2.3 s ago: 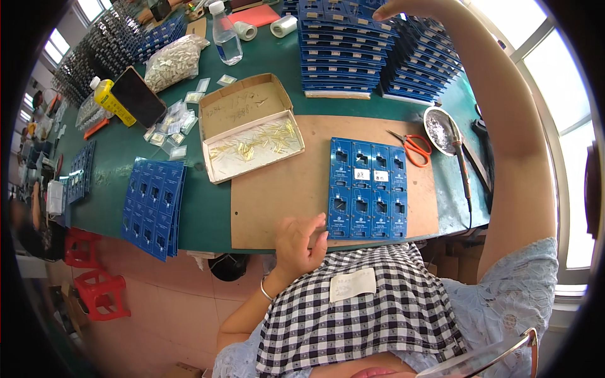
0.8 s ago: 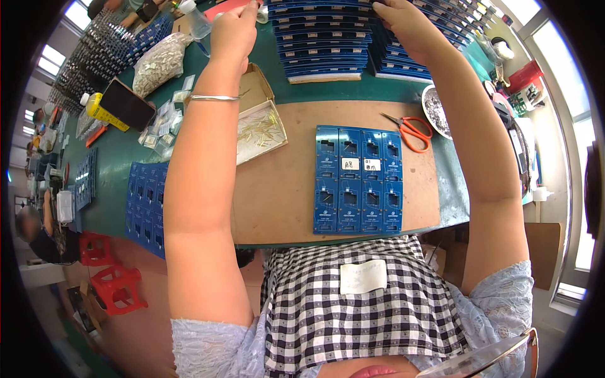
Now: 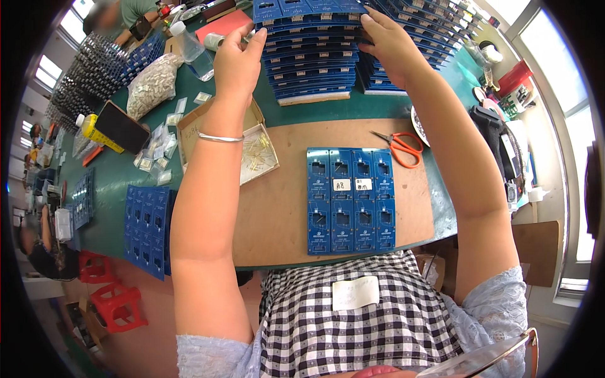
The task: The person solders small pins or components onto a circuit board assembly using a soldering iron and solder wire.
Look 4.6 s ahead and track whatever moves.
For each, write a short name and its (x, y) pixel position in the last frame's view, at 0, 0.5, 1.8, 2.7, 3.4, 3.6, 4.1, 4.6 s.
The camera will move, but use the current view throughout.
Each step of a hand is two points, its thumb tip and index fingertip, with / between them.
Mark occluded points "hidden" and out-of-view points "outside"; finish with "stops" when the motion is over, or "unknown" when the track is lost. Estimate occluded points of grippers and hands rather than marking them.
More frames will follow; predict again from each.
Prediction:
blue circuit board panel: (147, 229) (147, 229) (147, 229) (147, 229) (147, 229) (147, 229) (146, 230) (111, 200)
left hand: (265, 29)/(254, 24) (270, 31)/(261, 23) (254, 20)/(254, 21) (350, 190)/(351, 131) (378, 339)/(389, 325) (268, 310)/(276, 306) (156, 255)/(162, 260) (113, 257)/(113, 254)
right hand: (360, 22)/(351, 12) (363, 24)/(354, 16) (365, 16)/(358, 8) (347, 197)/(349, 182) (405, 292)/(411, 285) (416, 266)/(419, 263) (368, 245)/(369, 246) (365, 216)/(364, 212)

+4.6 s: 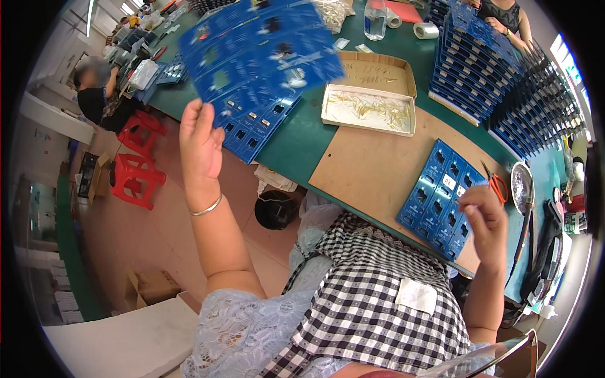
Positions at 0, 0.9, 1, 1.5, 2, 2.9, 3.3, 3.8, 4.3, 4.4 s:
blue circuit board panel: (260, 55) (485, 185) (469, 174) (451, 196) (447, 201) (437, 200) stops
thin solder wire: hidden (401, 141) (413, 142) (408, 157) (408, 162) (409, 132) hidden hidden hidden hidden
left hand: (210, 104)/(212, 102) (414, 170)/(421, 169) (424, 179)/(432, 168) (410, 203)/(420, 176) (404, 211)/(418, 180) (410, 187)/(414, 150) (399, 137)/(400, 122) unknown
right hand: (465, 209)/(464, 207) (513, 218)/(509, 210) (504, 211)/(502, 203) (463, 237)/(484, 219) (455, 251)/(481, 227) (463, 203)/(482, 174) (436, 199)/(455, 165) unknown

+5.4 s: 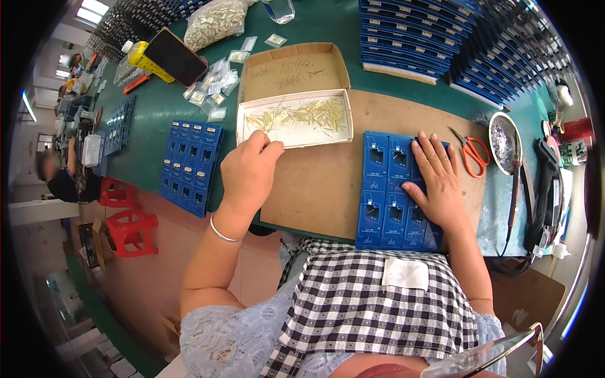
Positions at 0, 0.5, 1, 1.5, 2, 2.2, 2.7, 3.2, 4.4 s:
open cardboard box of gold pins: (295, 96) (286, 94) (291, 107) (295, 110) (290, 109) stops
thin solder wire: (274, 115) (273, 115) (284, 135) (278, 137) (333, 82) (336, 77) (334, 75) (302, 72) (355, 133)
small bunch of gold pins: hidden hidden hidden hidden hidden hidden (333, 114) (320, 99) (368, 179)
left hand: (273, 151)/(275, 148) (267, 154)/(272, 150) (285, 169)/(285, 167) (291, 173)/(287, 166) (334, 123)/(327, 115) (331, 121)/(325, 114) (328, 114)/(323, 114) (318, 98)/(316, 99) (358, 176)/(359, 177)
right hand: (405, 184)/(416, 142) (402, 184)/(413, 144) (405, 184)/(415, 142) (448, 184)/(468, 134) unknown

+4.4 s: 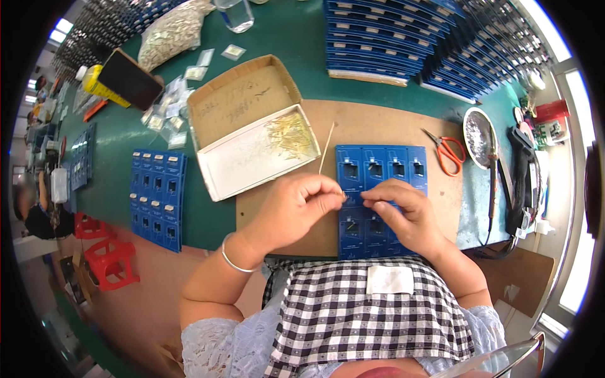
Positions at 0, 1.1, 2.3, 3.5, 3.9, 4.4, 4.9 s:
thin solder wire: (326, 148) (340, 157) (324, 148) (231, 126) (226, 126) hidden hidden
small bunch of gold pins: (344, 197) (353, 200) (351, 186) (279, 138) (275, 138) (288, 140) (300, 142)
left hand: (333, 195)/(335, 195) (351, 205)/(347, 200) (343, 195)/(340, 190) (274, 144)/(275, 141) (270, 145)/(267, 144) (267, 143)/(266, 136) (297, 148)/(307, 141)
right hand: (373, 205)/(365, 195) (362, 201)/(364, 195) (355, 180)/(354, 180) (282, 133)/(284, 137) (278, 133)/(279, 137) (332, 126)/(335, 130) (321, 173)/(316, 171)

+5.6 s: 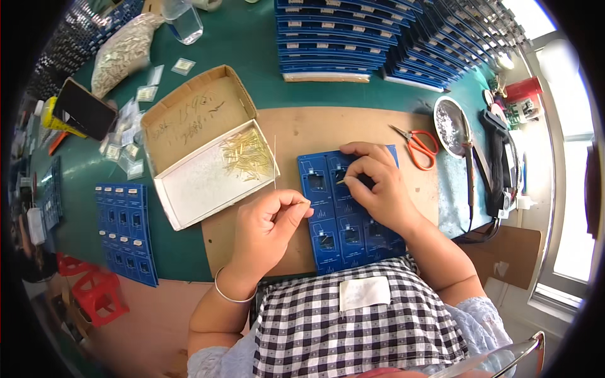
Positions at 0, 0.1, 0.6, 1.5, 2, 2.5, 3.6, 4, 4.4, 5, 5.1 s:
thin solder wire: (275, 163) (277, 161) (276, 163) (277, 163) (277, 163) (279, 164) (279, 164) (276, 165) (276, 164) (294, 171) (268, 164)
small bunch of gold pins: (310, 203) (310, 200) (310, 201) (312, 201) (312, 202) (313, 203) (312, 203) (310, 198) (310, 198) (322, 220) (306, 204)
single gold pin: (340, 182) (337, 181) (323, 173) (321, 173) (320, 174) (315, 174) hidden hidden hidden hidden hidden
left hand: (303, 205)/(305, 205) (304, 200)/(305, 201) (304, 202)/(303, 200) (304, 203)/(304, 201) (305, 203)/(305, 201) (306, 205)/(305, 202) (306, 204)/(305, 201) (305, 201)/(304, 199) (305, 202)/(305, 199) (313, 218)/(314, 216) (302, 204)/(302, 202)
right hand: (352, 182)/(353, 179) (346, 181)/(349, 178) (332, 174)/(336, 172) (330, 173)/(334, 170) (330, 173)/(334, 170) (328, 181)/(327, 175) (325, 211)/(324, 167) (323, 209)/(323, 170) (328, 201)/(322, 180) (330, 216)/(331, 210) (336, 190)/(336, 186)

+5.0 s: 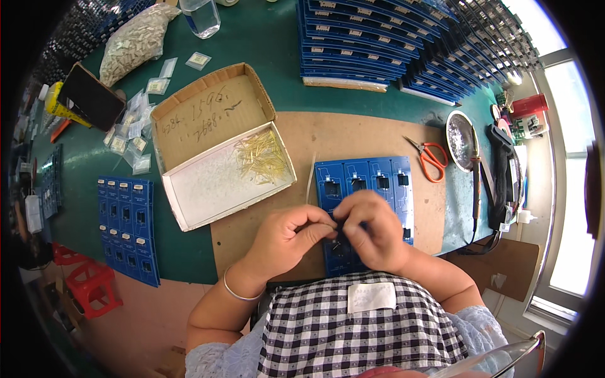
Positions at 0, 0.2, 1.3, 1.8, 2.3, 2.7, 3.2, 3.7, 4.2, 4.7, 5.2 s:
thin solder wire: (310, 178) (284, 168) (284, 168) (288, 170) stops
small bunch of gold pins: (336, 228) (320, 211) (319, 205) stops
left hand: (327, 225)/(328, 224) (316, 211)/(316, 209) (314, 207)/(314, 203) (317, 209)/(315, 203) (320, 208)/(320, 203) (322, 212)/(320, 206) (318, 208)/(319, 205) stops
right hand: (344, 224)/(347, 219) (350, 199)/(352, 195) (346, 196)/(327, 181) (341, 204)/(328, 190) (346, 205)/(344, 194) (331, 210)/(329, 204) (334, 204)/(332, 200) (328, 211)/(328, 203) (334, 210)/(334, 203) (349, 196)/(350, 191) (350, 196)/(349, 191)

